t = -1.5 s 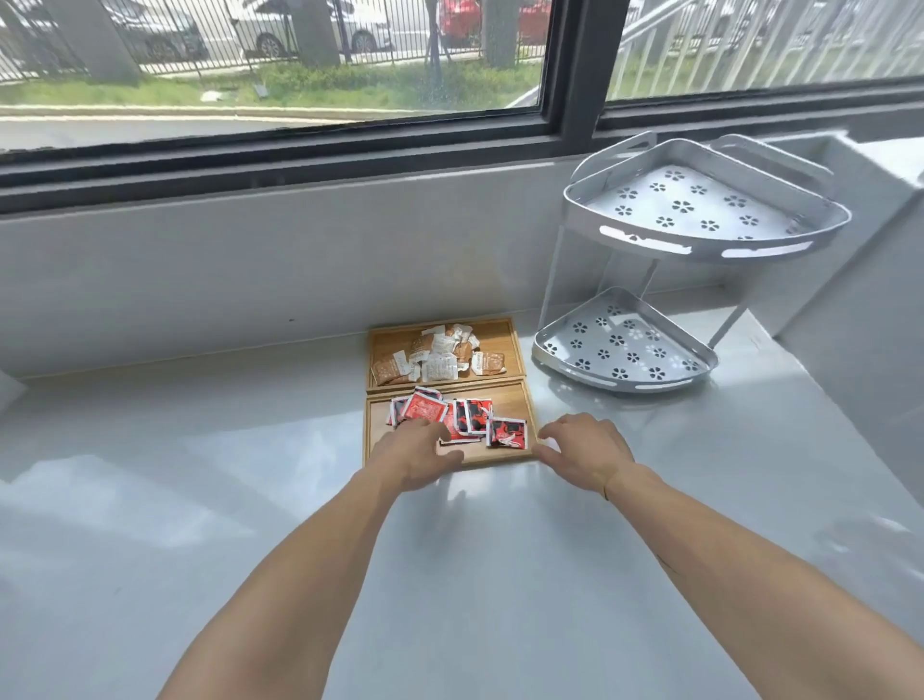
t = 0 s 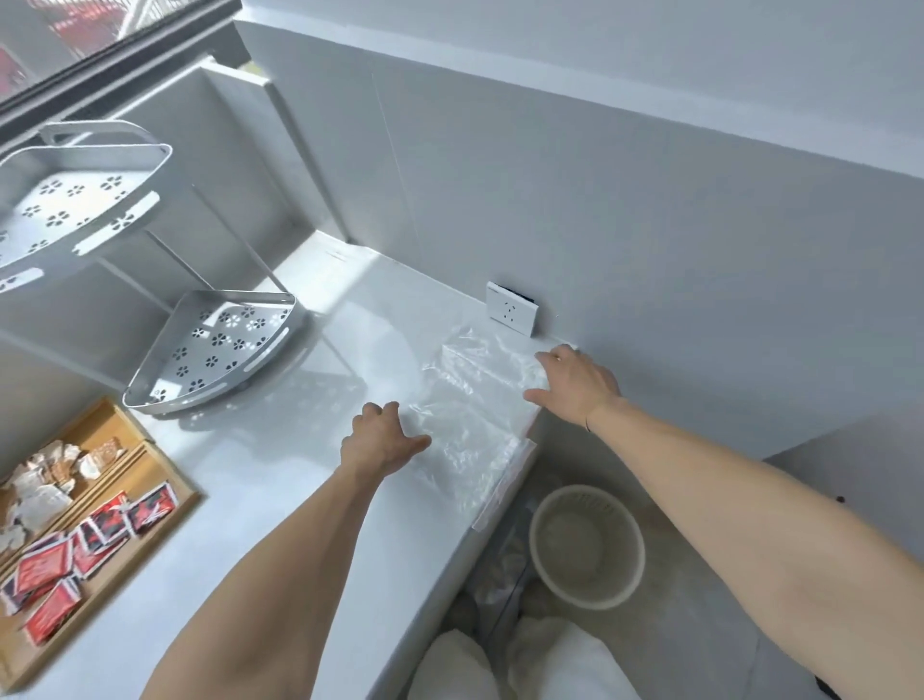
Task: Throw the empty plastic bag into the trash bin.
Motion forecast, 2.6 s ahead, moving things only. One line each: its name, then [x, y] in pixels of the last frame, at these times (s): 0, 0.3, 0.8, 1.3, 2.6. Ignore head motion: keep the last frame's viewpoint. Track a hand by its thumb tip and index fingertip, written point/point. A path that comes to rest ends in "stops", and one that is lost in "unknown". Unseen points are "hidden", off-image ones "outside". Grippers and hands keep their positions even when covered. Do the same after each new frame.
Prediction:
clear plastic bag: [465, 450] [465, 450] [484, 476] [562, 503] [567, 540]
clear plastic bag: [488, 369] [488, 369] [537, 387] [656, 516] [590, 566]
left hand: [426, 436]/[396, 412] [416, 432]/[395, 411] [427, 428]/[430, 428] [541, 469]/[543, 470] [561, 538]/[559, 529]
right hand: [527, 387]/[543, 359] [527, 386]/[544, 352] [594, 404]/[583, 395] [720, 550]/[699, 513] [608, 560]/[613, 557]

